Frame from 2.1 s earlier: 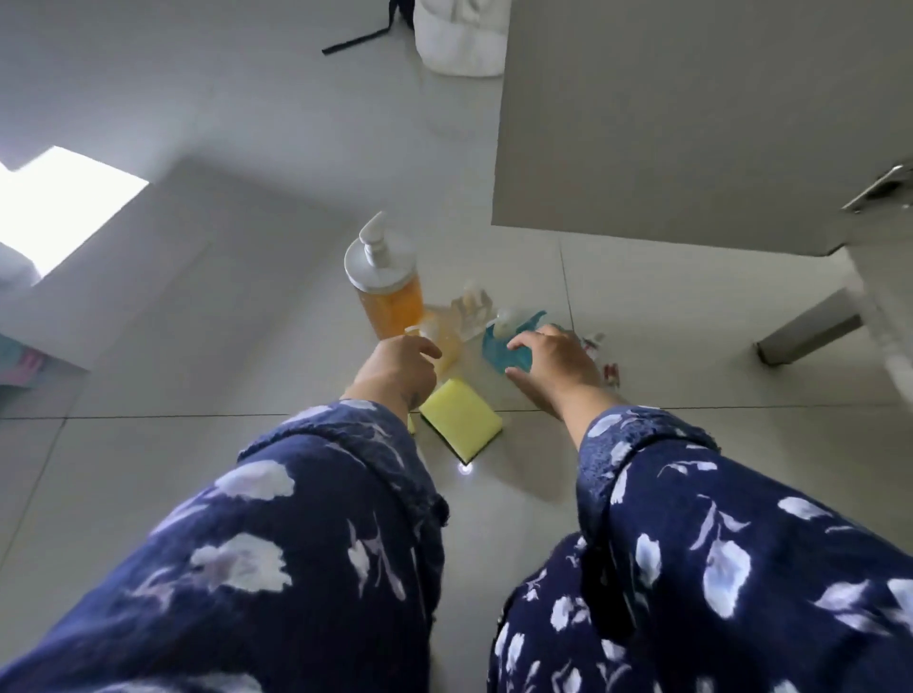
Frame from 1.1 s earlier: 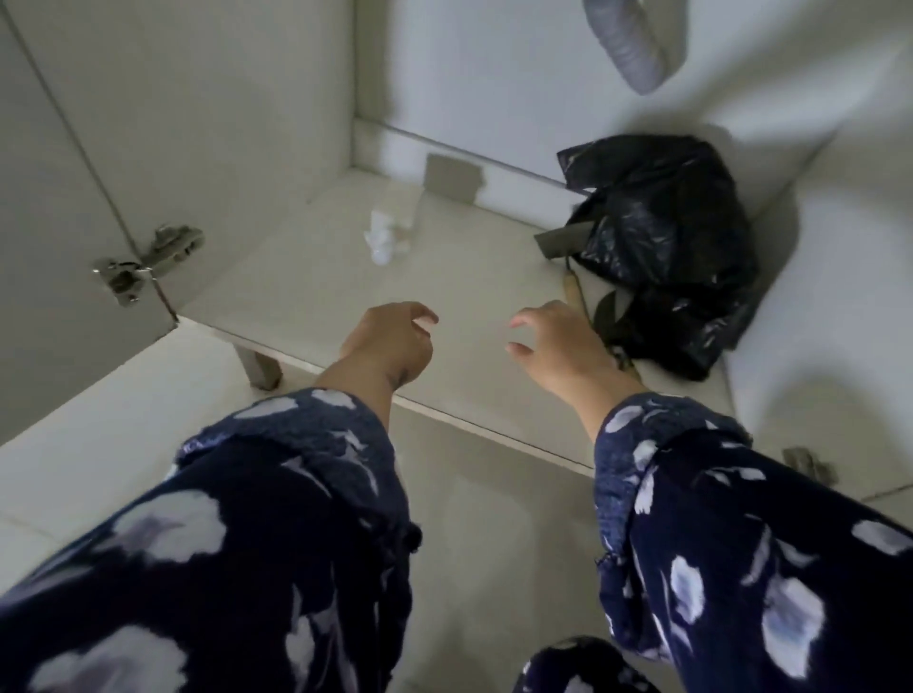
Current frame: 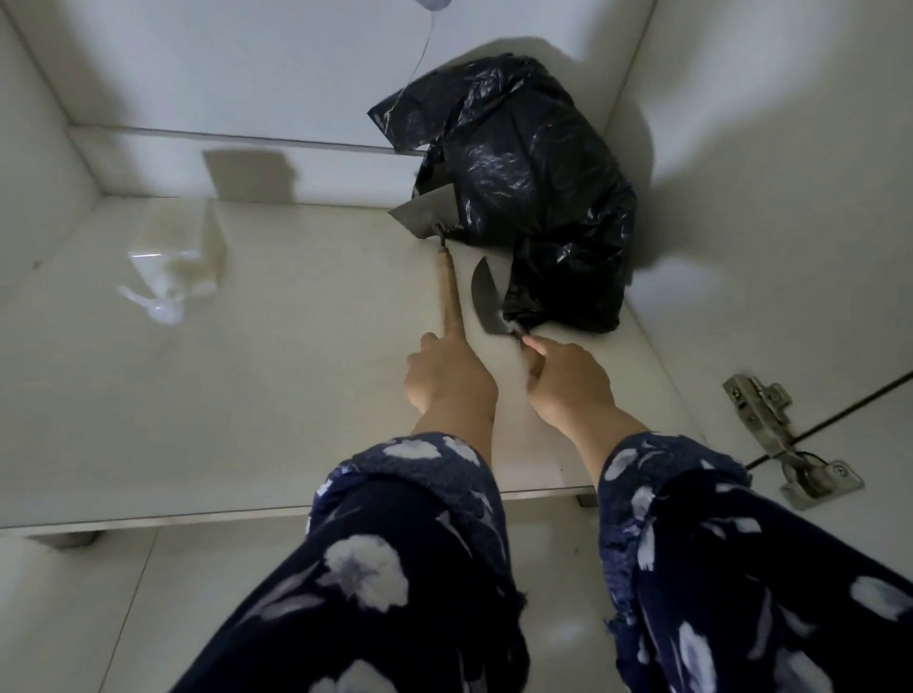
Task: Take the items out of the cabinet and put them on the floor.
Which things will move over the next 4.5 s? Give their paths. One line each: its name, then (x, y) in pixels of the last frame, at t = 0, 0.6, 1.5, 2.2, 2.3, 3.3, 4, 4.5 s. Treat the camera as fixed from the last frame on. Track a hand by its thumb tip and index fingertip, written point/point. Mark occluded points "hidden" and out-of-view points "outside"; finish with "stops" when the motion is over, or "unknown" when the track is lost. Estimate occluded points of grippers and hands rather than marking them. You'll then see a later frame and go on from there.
small hoe with wooden handle: (449, 293) (436, 365) (580, 635) outside outside outside stops
metal garden trowel: (495, 307) (536, 356) (695, 541) (635, 669) (615, 655) (590, 644) stops
left hand: (466, 374)/(455, 329) (410, 482)/(413, 394) outside outside outside outside (180, 443)/(131, 404) (182, 451)/(123, 396)
right hand: (538, 366)/(526, 327) (579, 451)/(569, 387) outside/(759, 619) outside outside outside/(582, 660) (278, 431)/(258, 402) (225, 302)/(156, 263)

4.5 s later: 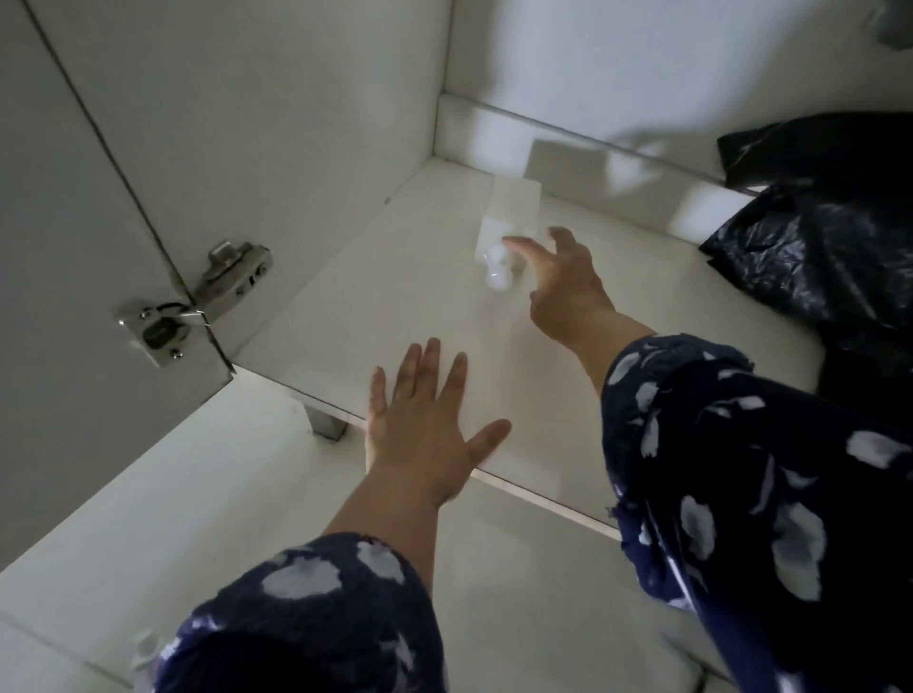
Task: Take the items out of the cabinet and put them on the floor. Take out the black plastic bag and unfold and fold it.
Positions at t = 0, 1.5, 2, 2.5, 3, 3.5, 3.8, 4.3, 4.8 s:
white square pump bottle: (508, 229) (537, 474) outside outside hidden hidden hidden hidden hidden
black plastic bag: (827, 236) (827, 236) (827, 236) (827, 236) (827, 236) (827, 236) (874, 257) (833, 300) (662, 370)
left hand: (499, 413)/(457, 342) (426, 532)/(429, 445) (374, 681)/(399, 619) (408, 671)/(427, 614) (649, 544)/(661, 528) (823, 438)/(817, 404) (889, 410)/(882, 366) outside outside
right hand: (556, 288)/(513, 234) (545, 405)/(546, 406) (475, 685)/(484, 681) outside/(486, 676) (797, 575)/(750, 535) outside outside outside outside

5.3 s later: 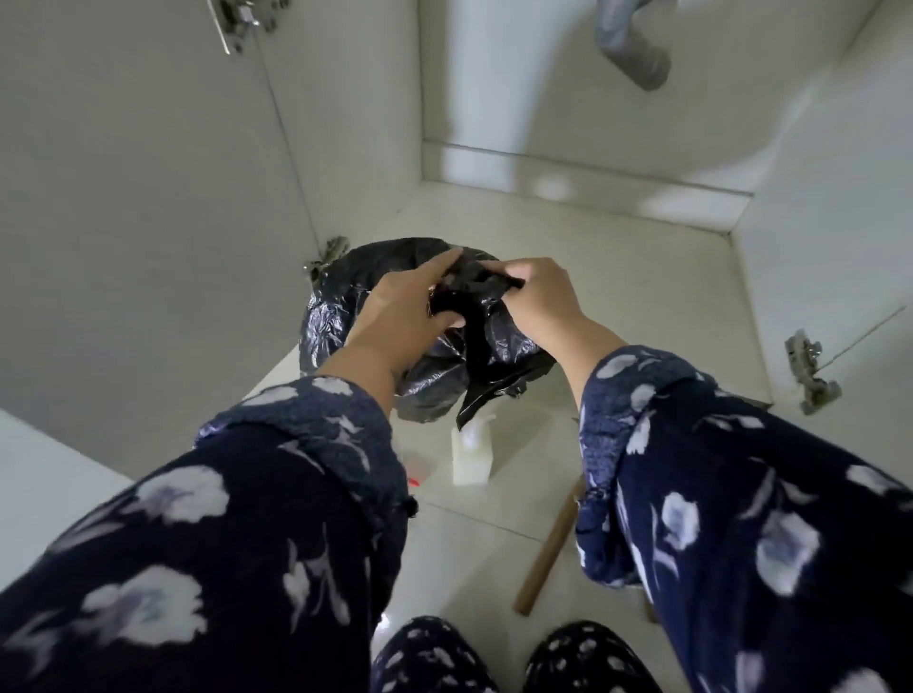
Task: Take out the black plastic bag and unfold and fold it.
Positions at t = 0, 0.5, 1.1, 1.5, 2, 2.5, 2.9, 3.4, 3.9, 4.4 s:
black plastic bag: (435, 326) (281, 484) (46, 672) (64, 677) (73, 672) outside outside outside outside outside
left hand: (455, 315)/(460, 246) (185, 459)/(231, 413) outside outside outside outside outside outside outside outside
right hand: (514, 287)/(479, 264) (329, 377)/(269, 382) (59, 625)/outside outside outside outside outside outside (16, 673)/outside (68, 636)/(18, 657)

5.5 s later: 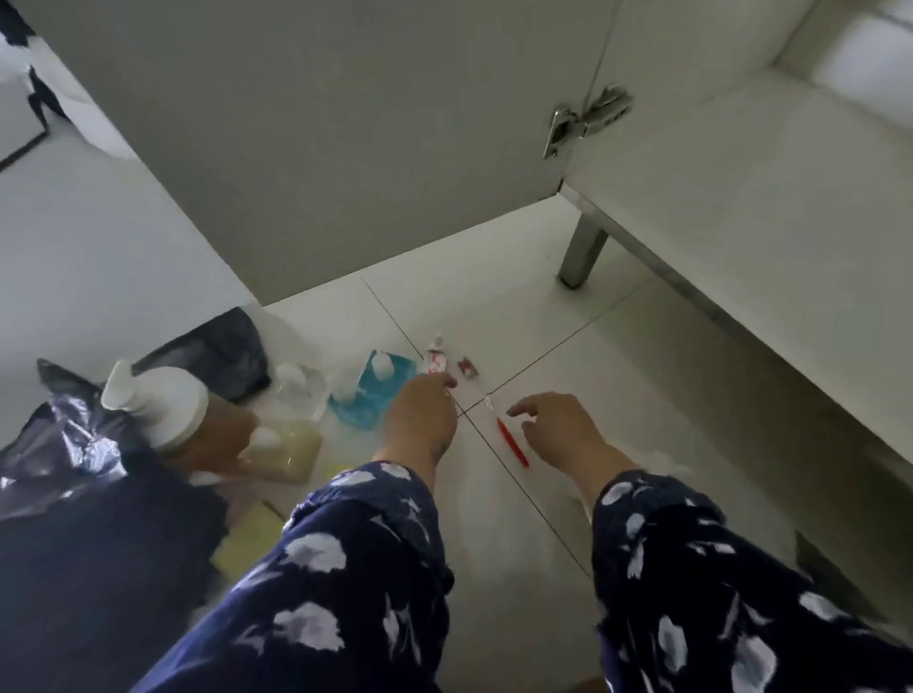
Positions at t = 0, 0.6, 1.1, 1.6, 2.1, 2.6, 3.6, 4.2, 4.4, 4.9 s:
red and white toothpaste tube: (435, 360) (443, 363) (469, 370) (446, 339) outside hidden hidden hidden hidden hidden
red toothbrush: (496, 417) (489, 386) (527, 372) (518, 355) outside hidden hidden hidden hidden hidden
left hand: (447, 391)/(455, 382) (429, 387)/(444, 359) (470, 372)/(467, 323) (435, 346)/(440, 281) outside unknown
right hand: (531, 418)/(507, 409) (507, 420)/(488, 401) (529, 374)/(504, 347) (523, 354)/(495, 322) outside unknown

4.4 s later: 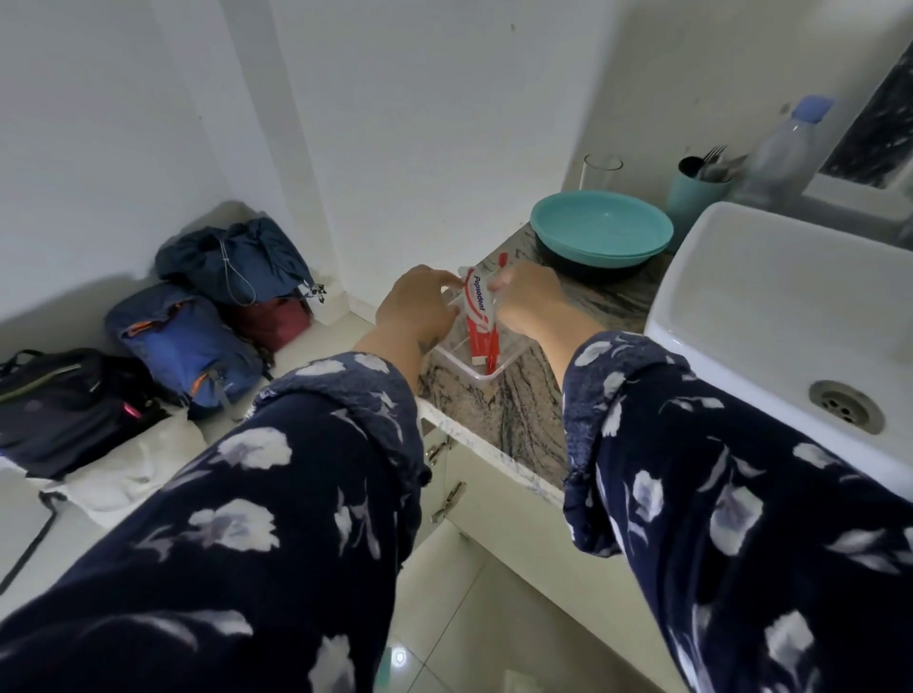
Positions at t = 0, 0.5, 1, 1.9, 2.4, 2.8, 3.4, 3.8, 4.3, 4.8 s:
large orange pump bottle: hidden hidden hidden outside outside outside (404, 595) (490, 532) (514, 476) (507, 433)
left hand: (458, 299)/(462, 281) (339, 526)/(366, 495) outside outside outside outside (420, 670)/(379, 624) (512, 605)/(479, 553) (537, 522)/(505, 480) (526, 474)/(499, 439)
right hand: (509, 295)/(500, 286) (395, 563)/(393, 513) outside outside outside outside (395, 685)/(414, 606) (482, 607)/(510, 561) (508, 525)/(534, 492) (506, 481)/(526, 454)

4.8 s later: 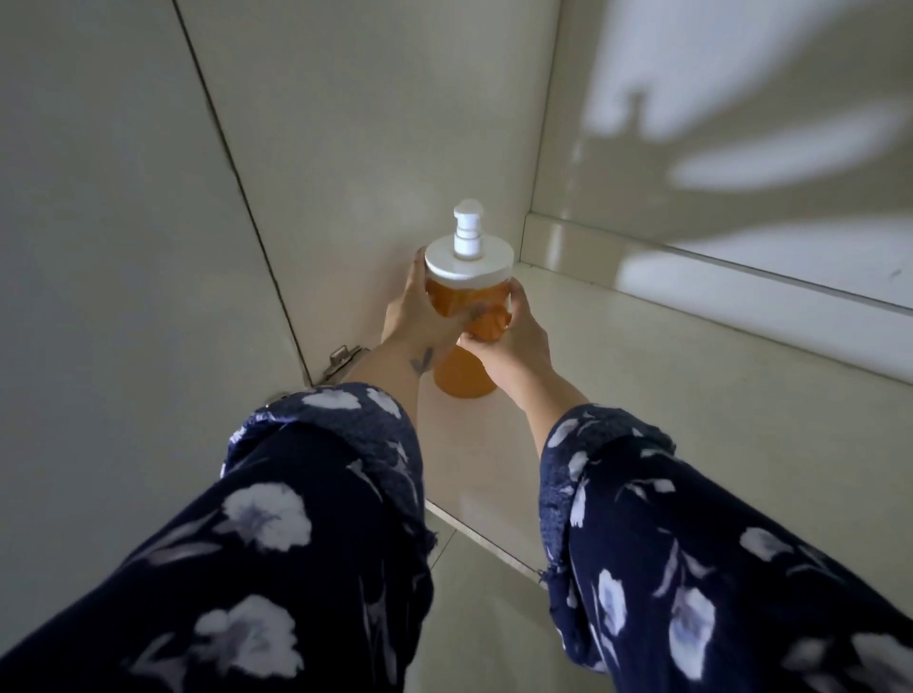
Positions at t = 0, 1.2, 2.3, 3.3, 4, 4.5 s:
small clear pump bottle: outside outside outside (193, 621) (529, 342) (524, 336)
blue square pump bottle: outside outside outside (389, 601) (569, 390) (566, 375)
left hand: (496, 298)/(436, 244) outside outside (271, 566)/(263, 491) (533, 349)/(515, 321) (524, 351)/(505, 316)
right hand: (455, 333)/(496, 282) outside outside (395, 628)/(430, 525) (566, 411)/(587, 361) (558, 421)/(605, 341)

